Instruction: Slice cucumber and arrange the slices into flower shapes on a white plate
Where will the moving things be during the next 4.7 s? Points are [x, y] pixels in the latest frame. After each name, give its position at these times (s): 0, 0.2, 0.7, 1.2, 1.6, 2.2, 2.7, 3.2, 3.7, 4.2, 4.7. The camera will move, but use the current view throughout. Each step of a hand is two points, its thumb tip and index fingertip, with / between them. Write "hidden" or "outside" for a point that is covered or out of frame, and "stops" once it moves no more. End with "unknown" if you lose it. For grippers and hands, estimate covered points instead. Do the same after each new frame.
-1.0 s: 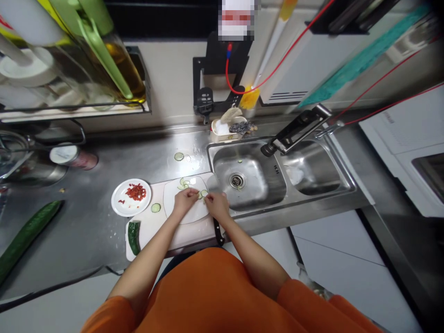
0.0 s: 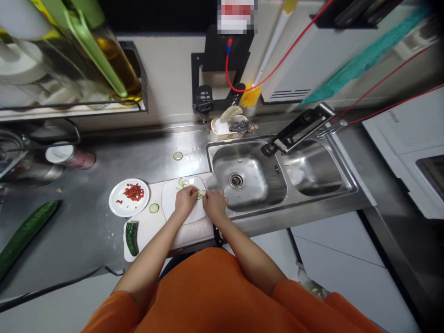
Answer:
thin cucumber slice: hidden hidden hidden hidden [154, 207] [154, 206] [161, 206] [174, 207] [180, 207] [183, 212] [182, 212]
left hand: [196, 192]/[198, 191] [196, 192]/[198, 191] [195, 191]/[197, 191] [154, 207]/[154, 204] [152, 211]/[151, 206] [152, 209]/[152, 206] [157, 210]/[158, 207] [173, 201]/[175, 204] [181, 206]/[180, 202] [182, 208]/[184, 207] [182, 209]/[184, 208]
right hand: [205, 195]/[206, 197] [205, 195]/[206, 196] [205, 196]/[206, 196] [200, 208]/[201, 210] [190, 215]/[192, 216] [188, 215]/[190, 217] [181, 210]/[178, 208] [180, 203]/[179, 206] [188, 208]/[186, 209] [191, 210]/[190, 211] [190, 212]/[190, 213]

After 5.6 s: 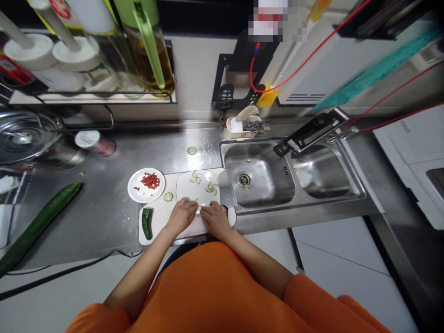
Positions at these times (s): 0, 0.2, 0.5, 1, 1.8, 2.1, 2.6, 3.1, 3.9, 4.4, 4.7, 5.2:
thin cucumber slice: hidden hidden hidden [169, 196] [170, 196] [181, 196] [198, 198] [200, 202] [198, 206] stops
left hand: [196, 210]/[201, 207] [196, 210]/[200, 207] [197, 210]/[201, 206] [167, 200]/[166, 197] [167, 199]/[167, 198] [178, 198]/[176, 197] [196, 195]/[195, 196] [195, 201]/[196, 198] [193, 208]/[194, 207] stops
right hand: [203, 217]/[199, 213] [203, 217]/[200, 213] [203, 218]/[200, 213] [202, 214]/[200, 211] [201, 213]/[199, 211] [200, 203]/[197, 202] [201, 196]/[200, 197] [201, 198]/[201, 199] stops

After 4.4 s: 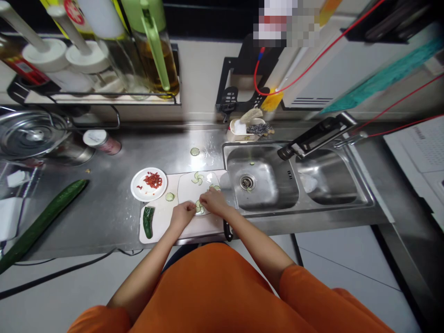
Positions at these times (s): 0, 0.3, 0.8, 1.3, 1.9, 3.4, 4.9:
thin cucumber slice: hidden hidden hidden [171, 195] [170, 196] [190, 197] [186, 193]
left hand: [194, 210]/[196, 208] [194, 209]/[196, 209] [193, 209]/[197, 209] [174, 202]/[176, 201] [169, 200]/[166, 197] [188, 198]/[190, 196] [180, 197]/[183, 195]
right hand: [203, 200]/[203, 203] [202, 200]/[202, 203] [202, 201]/[203, 203] [208, 202]/[207, 205] [205, 210]/[204, 213] [192, 197]/[191, 198] [191, 191]/[191, 192]

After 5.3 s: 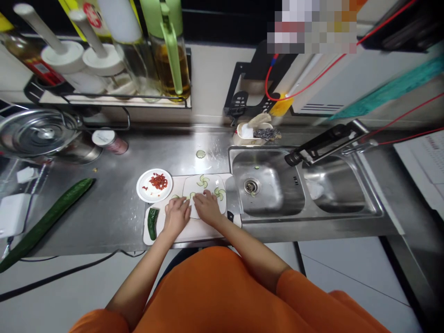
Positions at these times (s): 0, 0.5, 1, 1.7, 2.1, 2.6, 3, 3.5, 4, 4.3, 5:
thin cucumber slice: hidden hidden [175, 197] [175, 199] [182, 200] [194, 206] [194, 206] [190, 196] stops
left hand: [189, 207]/[190, 200] [189, 207]/[190, 200] [175, 203]/[177, 196] [174, 203]/[171, 200] [179, 203]/[178, 201] [192, 203]/[191, 204] [193, 202]/[191, 203] [186, 194]/[187, 191] stops
right hand: [196, 203]/[193, 199] [196, 203]/[194, 199] [199, 203]/[197, 198] [203, 210]/[201, 206] [203, 208]/[200, 203] [198, 204]/[196, 205] [198, 205]/[195, 206] [196, 197]/[195, 197] stops

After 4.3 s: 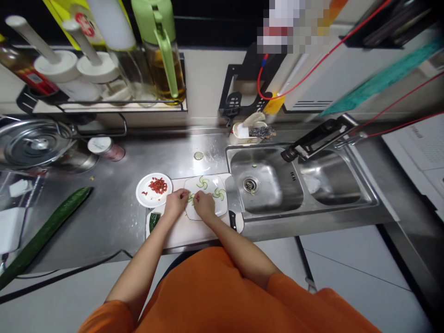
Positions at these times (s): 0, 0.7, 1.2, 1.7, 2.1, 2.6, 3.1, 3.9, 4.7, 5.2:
small red chili piece: hidden hidden hidden hidden hidden hidden [161, 198] [191, 199] stops
left hand: [187, 195]/[189, 193] [187, 194]/[190, 194] [184, 194]/[185, 193] [156, 203]/[157, 201] [155, 195]/[155, 194] [156, 194]/[156, 195] [160, 200]/[161, 201] [190, 199]/[190, 203] [188, 200]/[189, 203] [171, 197]/[172, 199]
right hand: [197, 197]/[195, 198] [196, 197]/[195, 199] [198, 198]/[196, 200] [220, 207]/[218, 210] [219, 210]/[218, 212] [219, 210]/[219, 212] [219, 210]/[218, 210] [199, 202]/[195, 198] stops

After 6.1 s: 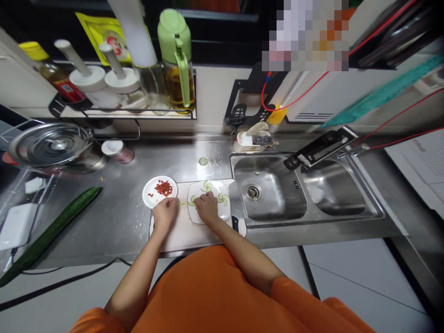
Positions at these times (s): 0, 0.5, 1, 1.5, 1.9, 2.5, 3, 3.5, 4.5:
small red chili piece: hidden hidden hidden hidden [150, 195] [206, 191] [209, 187] stops
left hand: [175, 200]/[175, 200] [170, 198]/[171, 201] [162, 198]/[161, 197] [164, 195]/[164, 197] [162, 196]/[162, 197] [202, 191]/[203, 192] [206, 187]/[206, 188] [206, 187]/[206, 188] [198, 187]/[200, 187]
right hand: [197, 202]/[195, 203] [198, 201]/[196, 202] [202, 204]/[200, 204] [203, 206]/[201, 206] [205, 208]/[203, 207] [214, 197]/[212, 196] [211, 192]/[209, 189] stops

